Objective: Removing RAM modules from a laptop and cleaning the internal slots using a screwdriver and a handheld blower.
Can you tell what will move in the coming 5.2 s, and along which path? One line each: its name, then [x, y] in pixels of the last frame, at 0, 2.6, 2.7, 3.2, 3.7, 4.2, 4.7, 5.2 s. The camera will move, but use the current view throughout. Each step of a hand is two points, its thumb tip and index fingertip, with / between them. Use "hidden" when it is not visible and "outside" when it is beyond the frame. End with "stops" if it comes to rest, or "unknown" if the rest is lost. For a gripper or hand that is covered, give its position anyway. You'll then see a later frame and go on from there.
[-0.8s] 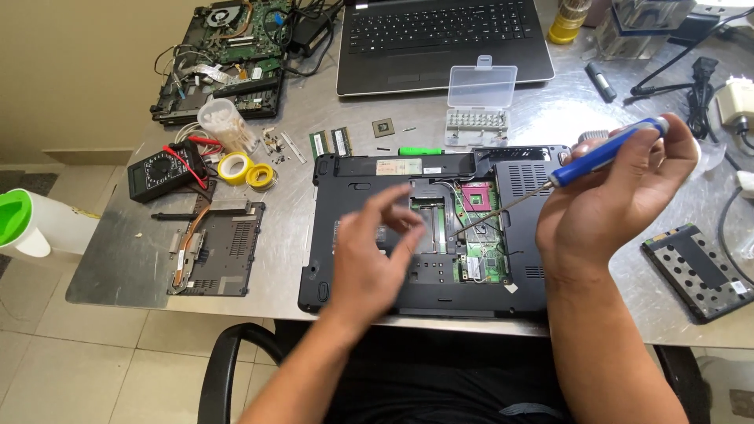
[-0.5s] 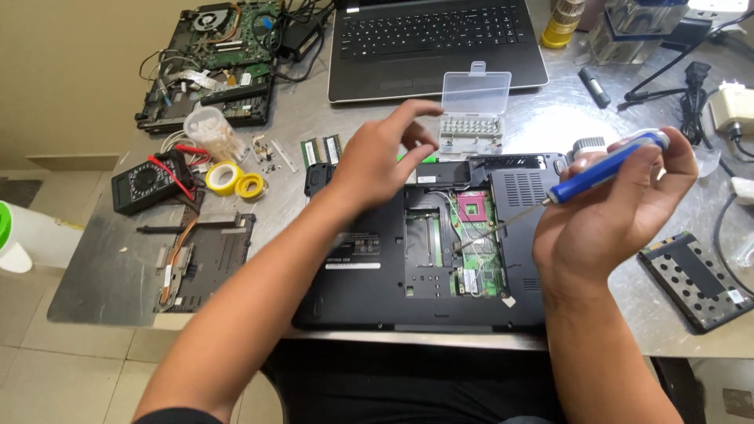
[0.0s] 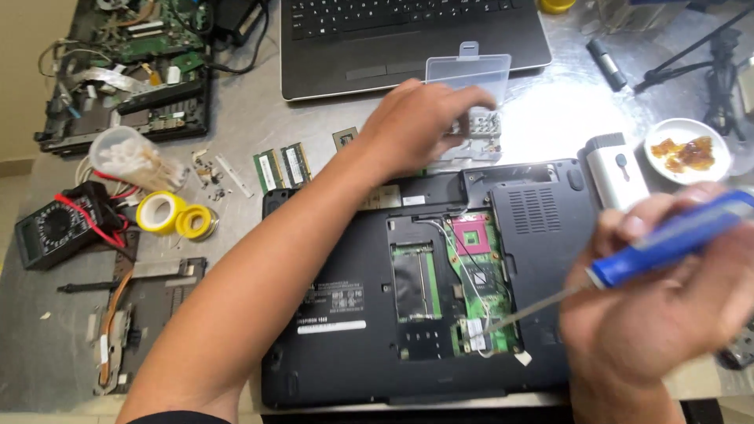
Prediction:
blue-handled screwdriver: [607, 272] [625, 171] [622, 171] [619, 168] [656, 166] [614, 211] [609, 217] [610, 218]
small Wi-Fi card with white label: [474, 334] [481, 331] [482, 333] [486, 339] [453, 319] [393, 135] [388, 144] [392, 146]
left hand: [461, 145]/[493, 109] [466, 317]/[510, 289] [466, 317]/[514, 290] [462, 322]/[513, 287] [443, 331]/[454, 261] [390, 155]/[376, 51] [383, 159]/[386, 78] [388, 165]/[398, 94]
right hand: [743, 222]/[716, 199] [675, 165]/[666, 156] [675, 164]/[670, 148] [640, 163]/[655, 147] [687, 149]/[676, 138] [591, 146]/[599, 131] [582, 157]/[587, 149] [583, 153]/[585, 146]

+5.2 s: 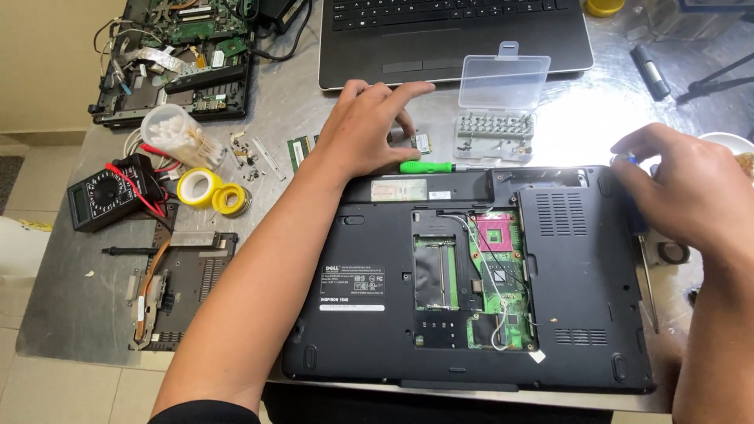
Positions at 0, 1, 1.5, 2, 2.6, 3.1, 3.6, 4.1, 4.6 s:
blue-handled screwdriver: [640, 231] [660, 225] hidden hidden hidden hidden [609, 213] stops
black Dell laptop with exposed internals: [467, 277] [467, 277] [466, 274] [448, 255] [443, 254] [446, 255] [450, 257] [453, 266] [453, 266]
left hand: [416, 161]/[433, 91] [410, 221]/[414, 186] [407, 255]/[409, 195] [407, 264]/[412, 192] [416, 274]/[420, 177] [413, 270]/[419, 188] [413, 271]/[419, 191] [413, 265]/[419, 201] [413, 264]/[418, 207]
right hand: [617, 163]/[619, 155] [625, 153]/[630, 145] [639, 169]/[637, 164] [600, 201]/[592, 179] [451, 307]/[455, 301] [458, 293]/[443, 297] [443, 314]/[436, 299] [490, 290]/[490, 241] [490, 264]/[497, 224]

